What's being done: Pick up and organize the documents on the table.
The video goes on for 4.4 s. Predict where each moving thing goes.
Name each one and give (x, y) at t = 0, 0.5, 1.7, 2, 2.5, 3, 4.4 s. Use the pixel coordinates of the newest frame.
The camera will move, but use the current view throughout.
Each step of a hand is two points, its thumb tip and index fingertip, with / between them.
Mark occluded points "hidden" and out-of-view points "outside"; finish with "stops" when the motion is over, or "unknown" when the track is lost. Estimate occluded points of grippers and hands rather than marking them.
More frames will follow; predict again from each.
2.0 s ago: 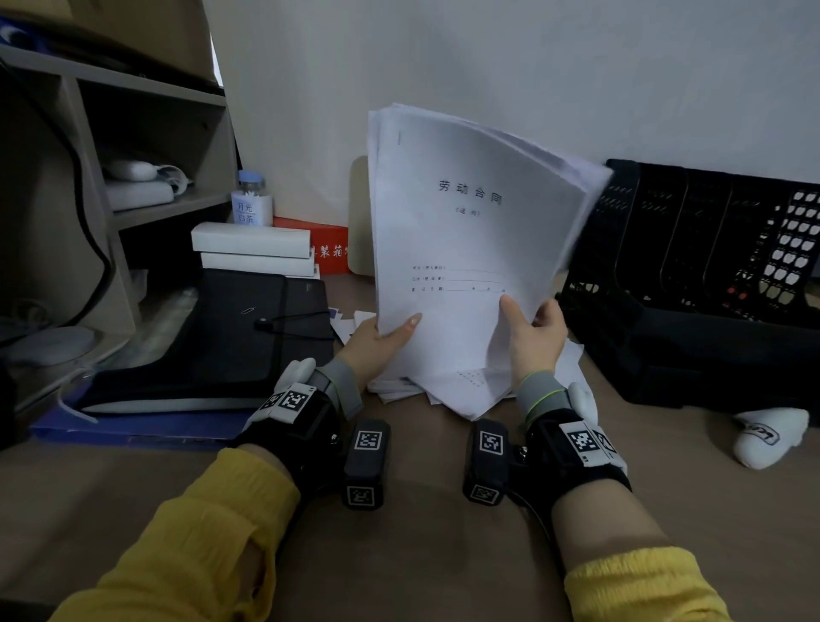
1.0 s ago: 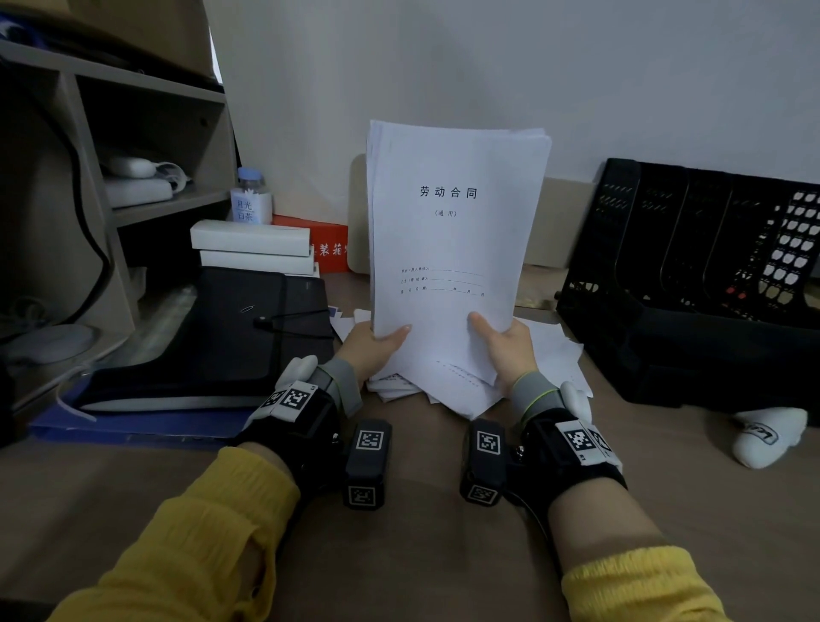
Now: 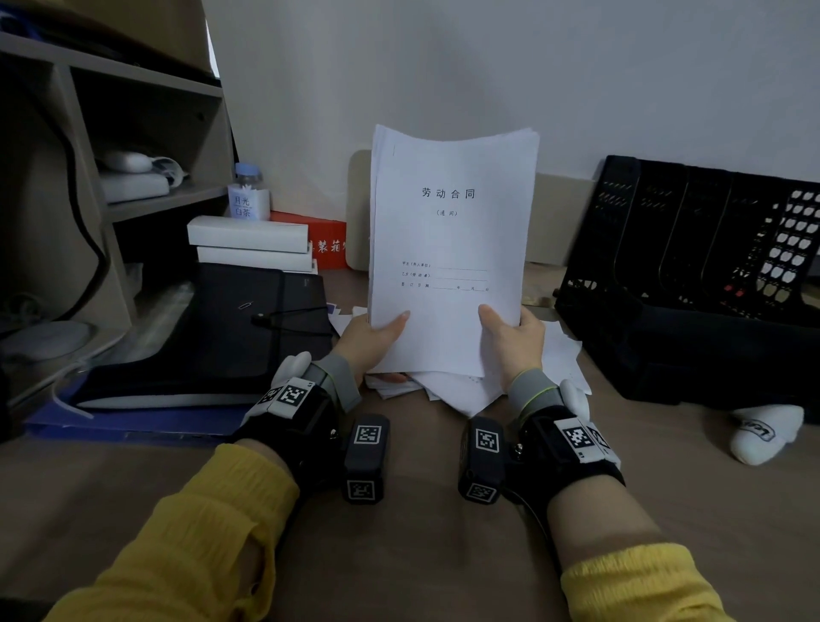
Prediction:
stack of white documents with contract cover: (446, 250) (422, 275) (411, 275) (406, 275) (406, 272) (422, 205) (425, 203)
white printed notice document: (484, 381) (504, 348) (573, 270) (592, 267) (574, 274) (489, 281) (472, 284)
left hand: (410, 312)/(405, 311) (395, 316)/(391, 318) (387, 317)/(385, 320) (383, 316)/(378, 320) (387, 316)/(383, 318) (402, 324)/(410, 319) (410, 304)/(414, 292)
right hand: (477, 307)/(480, 304) (546, 345)/(561, 331) (578, 324)/(570, 313) (592, 331)/(602, 322) (586, 332)/(592, 317) (527, 321)/(522, 318) (525, 304)/(526, 294)

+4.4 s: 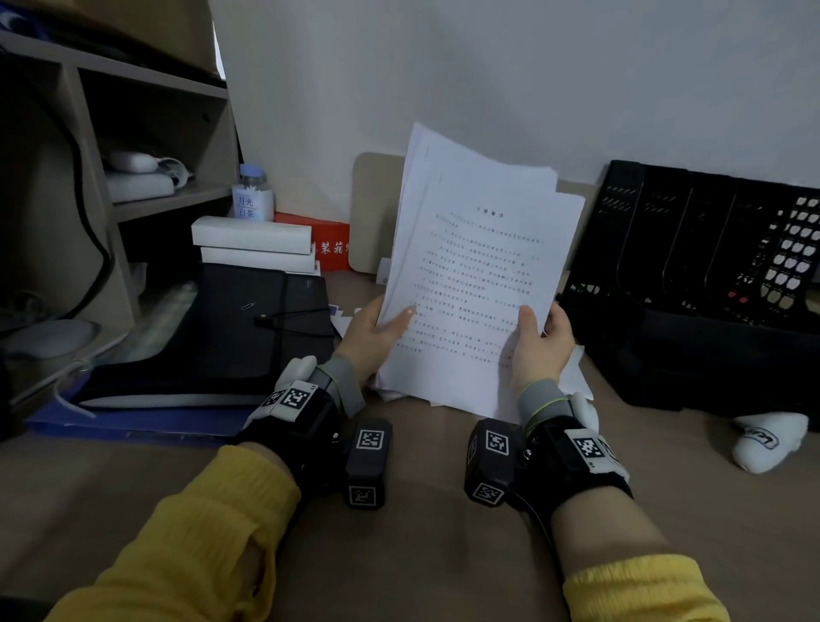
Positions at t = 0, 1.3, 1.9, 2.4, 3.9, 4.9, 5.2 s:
stack of white documents with contract cover: (429, 205) (446, 245) (435, 258) (396, 241) (378, 234) stops
white printed notice document: (477, 289) (443, 252) (437, 262) (399, 244) (382, 235) stops
notes with pink and green highlights: (551, 350) (551, 350) (551, 350) (498, 340) (503, 338) (502, 337) (492, 329)
left hand: (412, 307)/(417, 294) (412, 318)/(400, 304) (400, 312)/(395, 304) (381, 299)/(377, 298) (377, 291)/(375, 289) stops
right hand: (527, 308)/(529, 298) (492, 294)/(486, 300) (468, 313)/(465, 316) (486, 361)/(492, 335) (412, 351)/(445, 323) (443, 346)/(445, 342) (442, 345)/(462, 349)

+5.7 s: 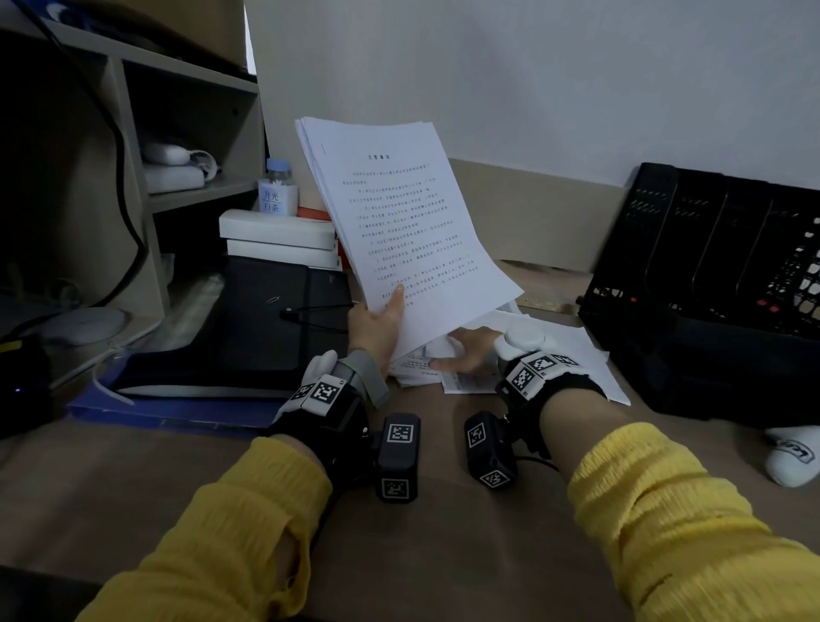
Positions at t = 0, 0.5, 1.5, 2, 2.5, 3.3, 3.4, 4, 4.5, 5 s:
stack of white documents with contract cover: (402, 233) (401, 233) (404, 251) (413, 258) (413, 260) (384, 250) (381, 252) (402, 248) (401, 257) (394, 258)
white printed notice document: (406, 233) (405, 234) (408, 252) (417, 258) (417, 260) (388, 246) (384, 247) (402, 242) (381, 199) (376, 221)
notes with pink and green highlights: (538, 339) (537, 337) (554, 218) (515, 242) (537, 217) (499, 282) (494, 287) (498, 283) (457, 271) (465, 274)
left hand: (401, 289)/(398, 287) (402, 288)/(398, 287) (392, 299)/(386, 300) (404, 304)/(398, 303) (400, 305)/(393, 304) (396, 300)/(386, 302) (394, 298)/(386, 301) (413, 294)/(407, 297) (406, 297)/(399, 298) (401, 292)/(393, 297)
right hand: (429, 363)/(450, 331) (475, 347)/(470, 338) (578, 280)/(599, 251) (512, 283)/(501, 291) (566, 258)/(547, 261) (534, 298)/(528, 293) (523, 309)/(516, 308) (513, 315)/(516, 314) (513, 310)/(507, 318) (534, 338)/(536, 343)

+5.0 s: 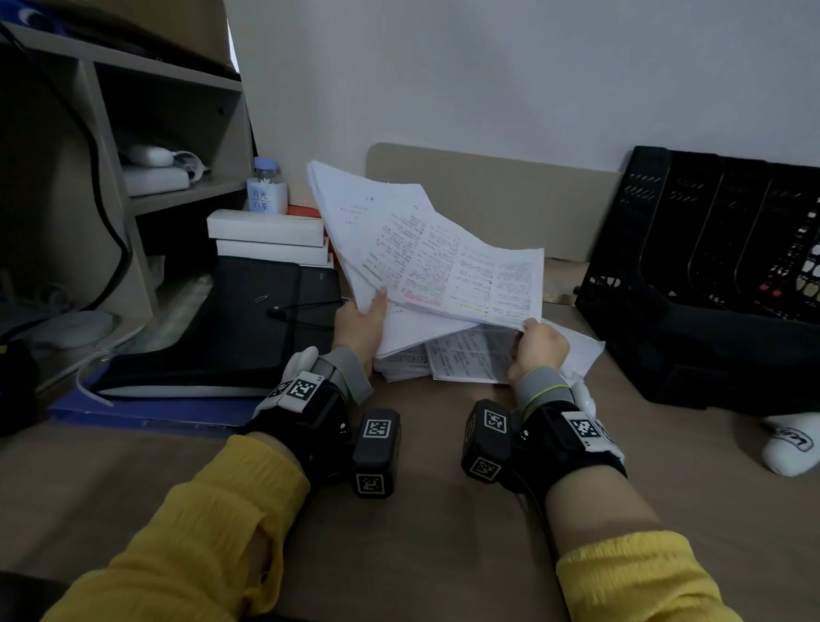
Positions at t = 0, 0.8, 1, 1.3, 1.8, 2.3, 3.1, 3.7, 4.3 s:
stack of white documents with contract cover: (378, 253) (403, 264) (407, 257) (422, 256) (424, 259) (438, 257) (447, 245) (439, 254) (428, 258)
notes with pink and green highlights: (448, 267) (412, 257) (413, 249) (427, 251) (429, 256) (443, 254) (451, 244) (445, 254) (435, 257)
gray column notes with yellow highlights: (470, 355) (470, 355) (470, 355) (470, 355) (470, 355) (470, 355) (470, 355) (499, 342) (501, 342)
left hand: (385, 287)/(380, 292) (396, 290)/(388, 294) (393, 289)/(389, 292) (397, 290)/(395, 291) (395, 287)/(393, 293) (411, 299)/(404, 291) (419, 310)/(407, 296) (407, 300)/(402, 295) (404, 302)/(398, 296)
right hand: (524, 329)/(525, 335) (414, 331)/(423, 341) (444, 313)/(443, 337) (513, 310)/(514, 317) (512, 327)/(510, 306) (500, 311)/(508, 297) (478, 328)/(485, 303) (520, 316)/(526, 313) (535, 336)/(557, 355)

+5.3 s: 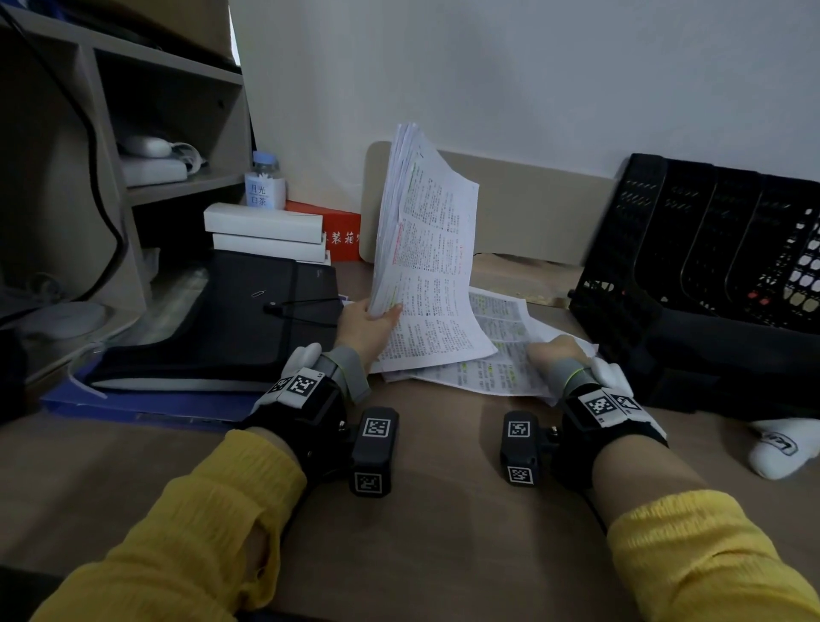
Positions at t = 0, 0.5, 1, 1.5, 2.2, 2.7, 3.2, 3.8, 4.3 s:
stack of white documents with contract cover: (425, 259) (416, 260) (414, 261) (413, 260) (388, 225) (397, 237) (390, 251) (391, 269) (399, 272)
notes with pink and green highlights: (433, 259) (424, 260) (420, 261) (418, 260) (392, 207) (412, 197) (405, 205) (386, 284) (399, 337)
gray column notes with yellow highlights: (500, 349) (517, 290) (562, 284) (599, 254) (462, 285) (480, 277) (469, 287) (455, 261) (423, 251)
left hand: (400, 302)/(394, 299) (396, 302)/(391, 299) (393, 302)/(390, 301) (391, 302)/(383, 300) (391, 284)/(387, 290) stops
right hand: (525, 355)/(533, 369) (572, 323)/(566, 324) (603, 318)/(601, 323) (615, 308)/(618, 299) (466, 337)/(477, 336) (445, 329)/(451, 337) (525, 335)/(518, 340) (470, 319)/(467, 320) (427, 317)/(424, 315)

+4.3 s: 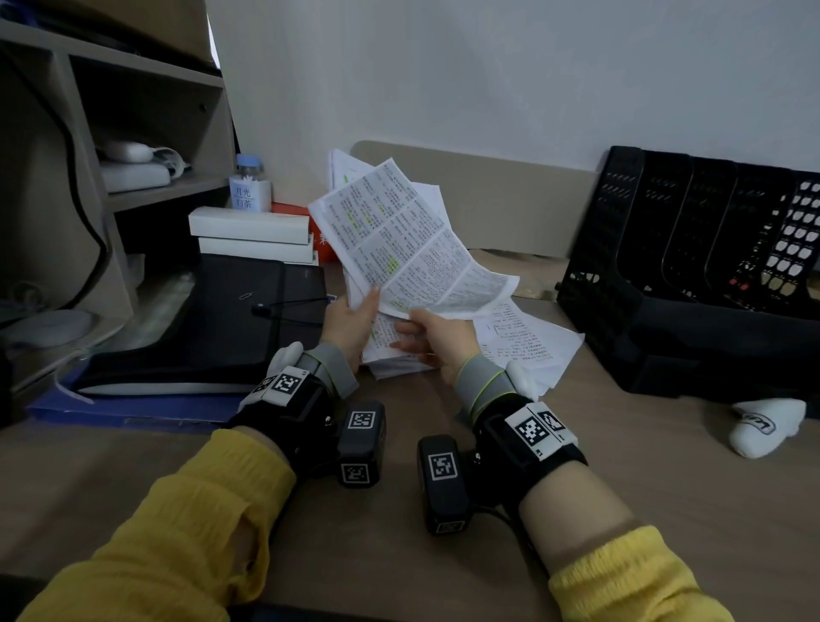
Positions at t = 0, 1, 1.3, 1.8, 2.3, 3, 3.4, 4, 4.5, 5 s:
stack of white documents with contract cover: (384, 269) (388, 263) (398, 262) (406, 255) (422, 257) (425, 235) (433, 238) (427, 242) (395, 255) (399, 261)
notes with pink and green highlights: (387, 333) (346, 241) (353, 241) hidden hidden hidden hidden hidden hidden hidden
gray column notes with yellow highlights: (404, 246) (417, 260) (418, 256) (421, 248) (434, 248) (440, 222) (447, 231) (433, 239) (405, 249) (408, 256)
white handwritten sheet: (507, 336) (507, 336) (507, 336) (507, 336) (507, 336) (507, 336) (507, 336) (507, 336) (491, 327) (480, 331)
left hand: (379, 286)/(379, 289) (372, 282)/(371, 286) (379, 282)/(377, 286) (387, 293)/(382, 290) (390, 293)/(387, 288) (384, 278)/(382, 272) (395, 291)/(387, 280) (395, 298)/(390, 286) (383, 298)/(375, 293) (383, 302)/(376, 298)
right hand: (414, 313)/(411, 311) (430, 320)/(445, 320) (418, 323)/(424, 327) (431, 321)/(432, 325) (476, 325)/(503, 315) (478, 323)/(476, 298) (474, 333)/(480, 307) (460, 316)/(464, 303) (526, 330)/(545, 318) (519, 334)/(546, 337)

